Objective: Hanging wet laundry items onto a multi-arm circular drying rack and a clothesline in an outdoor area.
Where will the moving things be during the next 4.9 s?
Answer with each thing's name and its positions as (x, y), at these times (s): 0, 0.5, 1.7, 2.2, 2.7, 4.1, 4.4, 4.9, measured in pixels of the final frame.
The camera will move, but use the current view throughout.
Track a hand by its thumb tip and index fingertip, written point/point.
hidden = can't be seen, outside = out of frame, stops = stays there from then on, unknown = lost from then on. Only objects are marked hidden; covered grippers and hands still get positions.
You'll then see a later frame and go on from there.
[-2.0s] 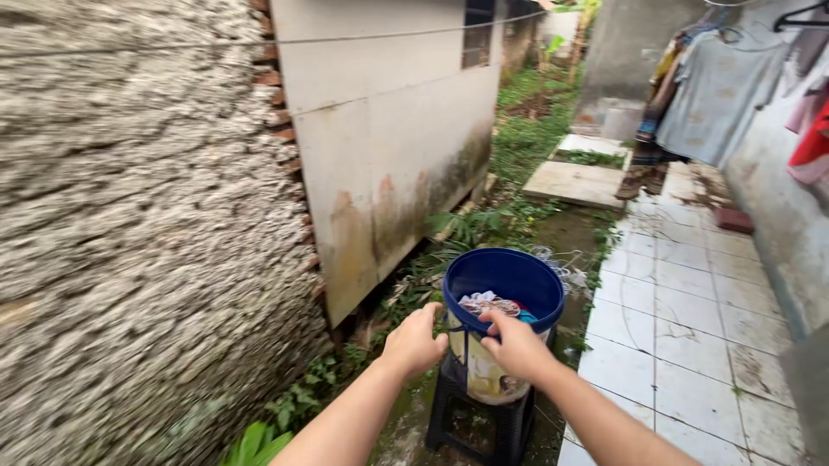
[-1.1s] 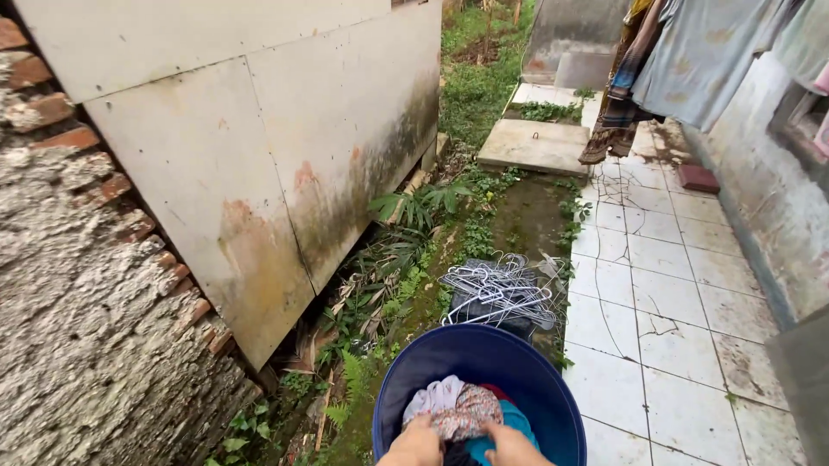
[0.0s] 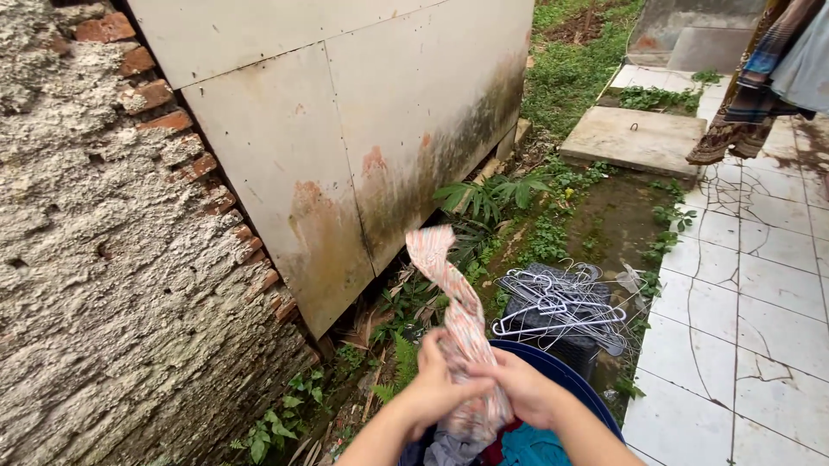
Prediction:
floral patterned garment: (466, 339) (410, 381) outside outside hidden hidden hidden hidden
small black garment: hidden hidden (329, 397) outside outside hidden hidden hidden
left hand: (486, 382)/(441, 330) (406, 343)/(389, 359) (219, 350)/(238, 347) outside unknown
right hand: (467, 375)/(462, 356) (472, 459)/(477, 435) (321, 348)/(317, 320) outside unknown

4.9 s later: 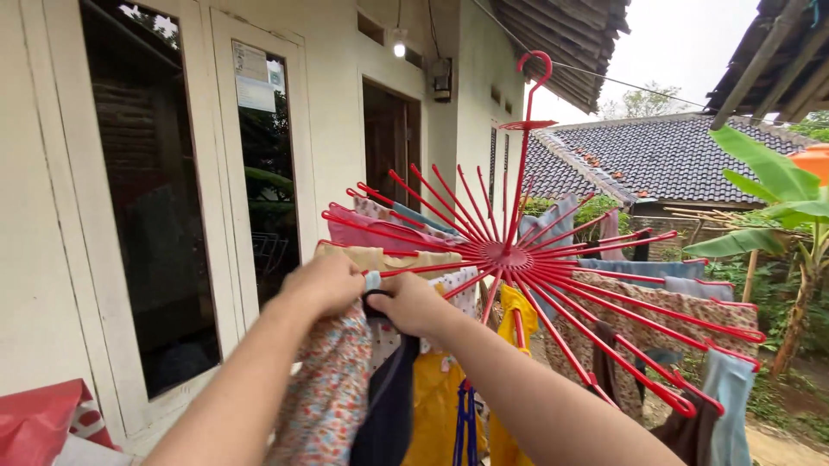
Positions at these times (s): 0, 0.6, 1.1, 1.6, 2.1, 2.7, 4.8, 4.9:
floral patterned garment: (326, 388) (446, 429) outside outside outside (450, 400) (337, 367) (349, 379)
small black garment: (389, 395) (496, 401) (510, 454) outside outside outside hidden hidden
red multi-arm circular drying rack: (505, 259) (505, 259) (505, 259) (504, 259) (504, 262) (489, 256) stops
left hand: (359, 282)/(353, 283) (473, 342)/(459, 339) (511, 396)/(498, 385) (571, 400)/(570, 409) outside (423, 247)/(426, 237) unknown
right hand: (370, 300)/(372, 306) (474, 314)/(470, 307) (499, 363)/(502, 366) (557, 383)/(564, 384) (679, 442)/(656, 413) (460, 327)/(429, 299) (330, 206)/(325, 213) (345, 226)/(340, 237)

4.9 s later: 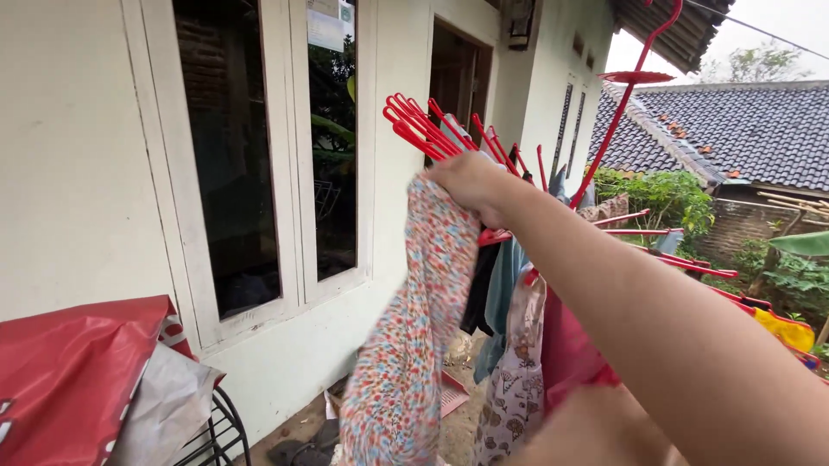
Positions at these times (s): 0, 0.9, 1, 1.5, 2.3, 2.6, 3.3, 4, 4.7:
floral patterned garment: (412, 330) (482, 349) (487, 344) (478, 328) (495, 337) (521, 347) (595, 323) (605, 304) (598, 329)
red multi-arm circular drying rack: (570, 217) (570, 217) (570, 217) (608, 235) (603, 230) (617, 241) (592, 217) (527, 203) (531, 230)
right hand: (421, 171)/(413, 183) (548, 244)/(551, 243) (550, 252)/(549, 242) (547, 268)/(543, 233) (546, 255)/(537, 235) (558, 237)/(548, 245) (585, 304)/(596, 276) (808, 371)/outside outside

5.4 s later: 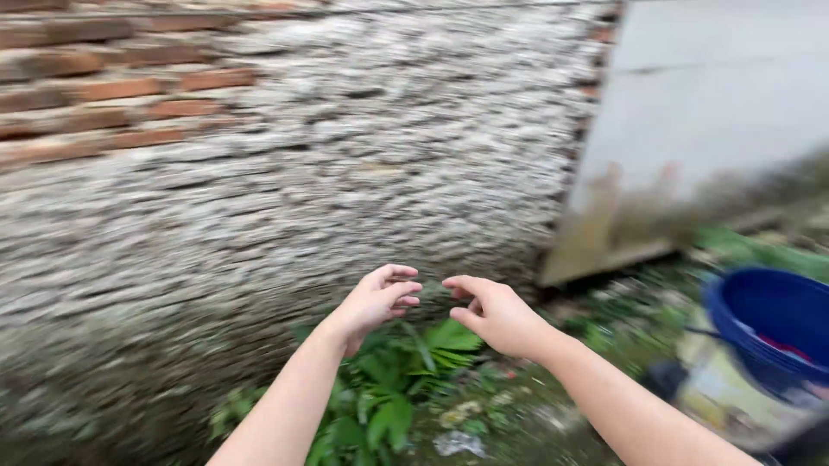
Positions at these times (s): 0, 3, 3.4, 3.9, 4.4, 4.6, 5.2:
turquoise garment: hidden (748, 395) (779, 341) (821, 277) (828, 250) (799, 221) (638, 282)
pale lilac garment: hidden (706, 368) (749, 333) (761, 281) (748, 246) (703, 244) (622, 324)
left hand: (413, 285)/(416, 276) (707, 370)/(707, 371) (768, 347)/(767, 334) (813, 264)/(813, 272) (773, 196)/(762, 203) (729, 200)/(720, 206) (611, 241)/(605, 251)
right hand: (453, 316)/(446, 285) (732, 411)/(732, 404) (763, 325)/(758, 328) outside/(818, 246) outside outside/(823, 201) (638, 300)/(627, 306)

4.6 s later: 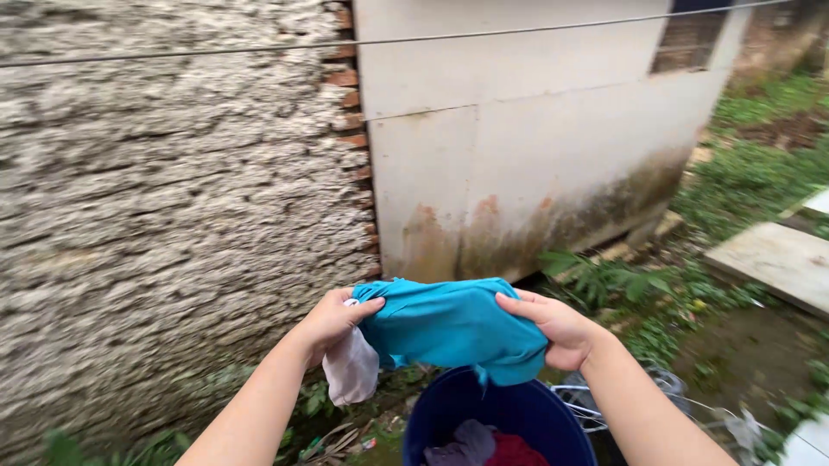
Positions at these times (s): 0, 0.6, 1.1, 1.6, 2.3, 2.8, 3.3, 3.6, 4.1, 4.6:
turquoise garment: (451, 326) outside outside outside hidden hidden hidden hidden hidden hidden
pale lilac garment: (350, 366) outside outside hidden hidden hidden hidden hidden hidden hidden
left hand: (382, 302)/(384, 304) (93, 440)/(78, 459) outside unknown
right hand: (501, 295)/(476, 297) outside outside outside unknown

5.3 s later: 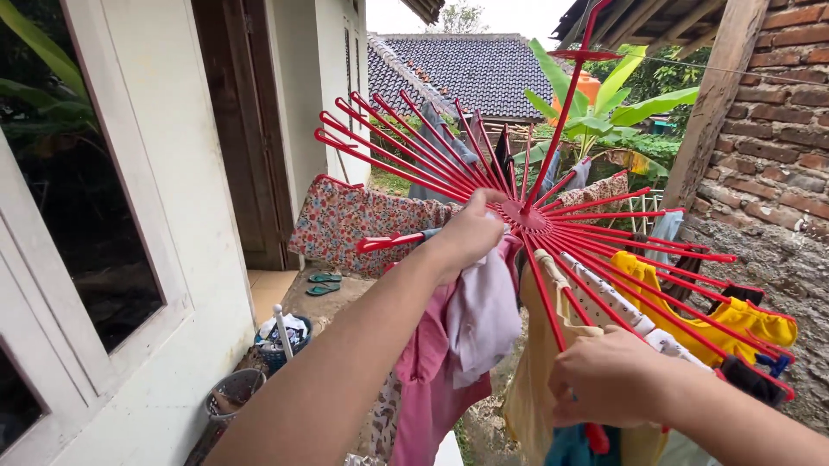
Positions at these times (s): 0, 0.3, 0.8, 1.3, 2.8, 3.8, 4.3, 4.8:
turquoise garment: (583, 447) (609, 445) (599, 429) (662, 450) (611, 425) (725, 404) stops
pale lilac garment: (484, 311) (504, 310) (566, 348) (579, 384) (572, 377) (601, 219) (527, 230) (475, 268)
red multi-arm circular drying rack: (522, 216) (532, 218) (518, 207) (513, 211) (512, 209) (542, 194) stops
left hand: (501, 229)/(507, 203) (533, 225)/(529, 186) (585, 282)/(625, 278) (600, 336)/(625, 341) (621, 372)/(641, 354) (491, 115)/(516, 97) (464, 166)/(440, 179) (444, 129)/(492, 145)
right hand: (557, 421)/(570, 410) (583, 400)/(599, 393) (596, 360)/(603, 287) (639, 397)/(642, 323) (638, 380)/(656, 360) (630, 207)/(609, 189) (545, 157)/(525, 164) (460, 137)/(450, 128)

